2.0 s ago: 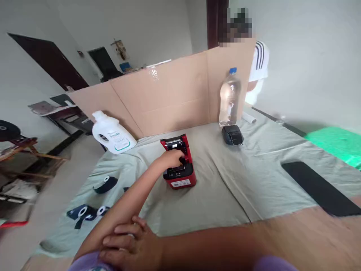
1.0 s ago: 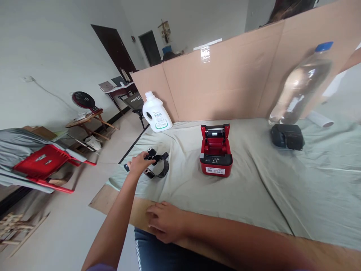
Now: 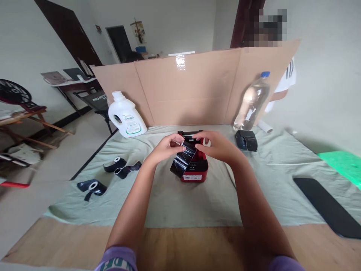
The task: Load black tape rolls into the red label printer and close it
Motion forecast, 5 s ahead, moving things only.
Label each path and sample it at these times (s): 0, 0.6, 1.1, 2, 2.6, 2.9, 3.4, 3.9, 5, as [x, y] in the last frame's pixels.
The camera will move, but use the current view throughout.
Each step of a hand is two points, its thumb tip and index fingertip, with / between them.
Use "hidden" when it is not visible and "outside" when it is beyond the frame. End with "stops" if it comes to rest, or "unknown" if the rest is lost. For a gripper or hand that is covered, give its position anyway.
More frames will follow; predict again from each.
red label printer: [195, 164] [195, 164] [192, 161] [193, 159] [193, 159] [194, 159] [194, 159] [187, 157] [133, 138]
black tape roll: [186, 154] [188, 160] [193, 160] hidden hidden hidden hidden hidden hidden
left hand: [187, 148]/[184, 142] [184, 151]/[182, 147] [187, 176]/[188, 164] [187, 177]/[192, 176] [186, 172]/[181, 157] [186, 172]/[181, 158] [190, 177]/[180, 152] unknown
right hand: [196, 143]/[191, 140] [192, 153]/[185, 149] [191, 151]/[185, 147] [202, 151]/[199, 140] [204, 156]/[206, 141] [204, 157]/[208, 141] [205, 156]/[204, 144] [186, 175]/[194, 153] [152, 147]/[155, 137]

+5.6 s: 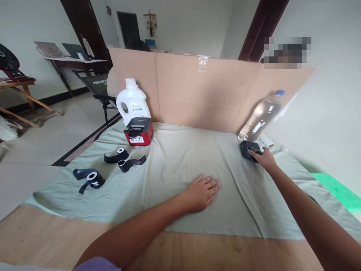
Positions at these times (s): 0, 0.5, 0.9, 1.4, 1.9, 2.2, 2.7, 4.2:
small black label printer: [250, 151] [234, 153] [197, 163] [200, 165] stops
left hand: [217, 196]/[222, 185] [218, 201]/[223, 188] [220, 218]/[225, 211] [189, 160]/[190, 162] [193, 162]/[191, 164] [193, 161]/[192, 165] [193, 162]/[192, 166] [194, 158]/[194, 155]
right hand: [250, 152]/[262, 149] [228, 152]/[239, 144] [193, 164]/[206, 151] [217, 152]/[220, 144] [217, 153]/[216, 145] [216, 153]/[215, 146] [216, 153]/[214, 147] [213, 154]/[212, 148]

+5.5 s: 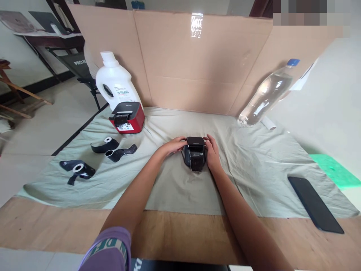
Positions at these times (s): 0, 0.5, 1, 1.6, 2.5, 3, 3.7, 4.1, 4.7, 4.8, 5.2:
thin black tape roll: [117, 154] [117, 154] [117, 154] [117, 154] [117, 154] [117, 154] [117, 154] [118, 152] [184, 143] [198, 142] [195, 146]
black tape roll: hidden [196, 152] [196, 152] [196, 152] [196, 152] [195, 147] [117, 169] stops
left hand: [191, 143]/[191, 143] [190, 135]/[188, 142] [188, 136]/[185, 144] [188, 136]/[186, 145] [190, 138]/[188, 141] [193, 145]/[195, 141] [119, 172]/[112, 173] [113, 156]/[109, 149] unknown
right hand: [208, 140]/[206, 134] [207, 141]/[207, 135] [206, 141]/[206, 136] [204, 142]/[200, 140] [205, 143]/[200, 140] [205, 143]/[201, 140] [208, 141]/[207, 137] stops

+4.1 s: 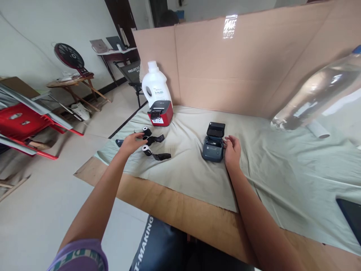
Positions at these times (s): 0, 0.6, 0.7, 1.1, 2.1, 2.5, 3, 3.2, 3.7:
thin black tape roll: [151, 139] [204, 139] [217, 139] [214, 144] [212, 149] hidden hidden hidden hidden
right hand: [228, 140]/[228, 137] [229, 141]/[229, 138] [231, 141]/[231, 137] [231, 140]/[230, 137] [223, 139]/[224, 131] [223, 140]/[223, 132] [218, 144]/[219, 133] [218, 145]/[217, 134] [217, 145]/[220, 132]

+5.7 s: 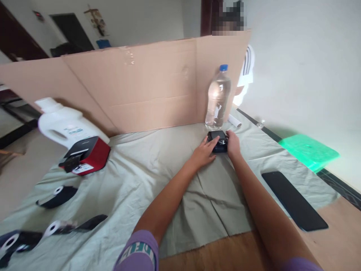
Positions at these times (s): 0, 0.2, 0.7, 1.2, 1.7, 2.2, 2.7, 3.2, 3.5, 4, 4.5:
red label printer: [86, 156] [86, 156] [84, 157] [107, 165] [159, 179] [156, 184] stops
left hand: [214, 155]/[218, 137] [175, 160]/[176, 144] unknown
right hand: [229, 129]/[222, 132] [222, 128]/[220, 127] [87, 174]/[98, 145] [94, 201]/[121, 155] [158, 205]/[175, 171] [158, 213]/[171, 180] [158, 212]/[168, 180] [160, 210]/[166, 180] [162, 209]/[167, 180] [161, 211]/[166, 181] [160, 212]/[165, 182]

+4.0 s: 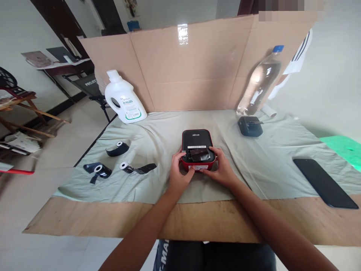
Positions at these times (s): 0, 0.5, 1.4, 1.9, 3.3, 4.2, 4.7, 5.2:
red label printer: [197, 150] [197, 149] [197, 150] [198, 150] [197, 151] [194, 148] [189, 149] [195, 144]
black tape roll: hidden hidden hidden hidden hidden [198, 153] [196, 146] [124, 118]
left hand: [193, 165]/[186, 153] [192, 166]/[185, 154] [181, 151]/[179, 159] [182, 150]/[176, 159] [187, 157]/[190, 150] [184, 156]/[190, 153] [175, 153]/[177, 142] [180, 148]/[181, 143]
right hand: [202, 169]/[209, 147] [201, 169]/[208, 147] [202, 170]/[209, 148] [202, 170]/[208, 147] [202, 170]/[210, 144] [199, 147]/[195, 149] [194, 145]/[199, 139] [132, 124]/[137, 123]

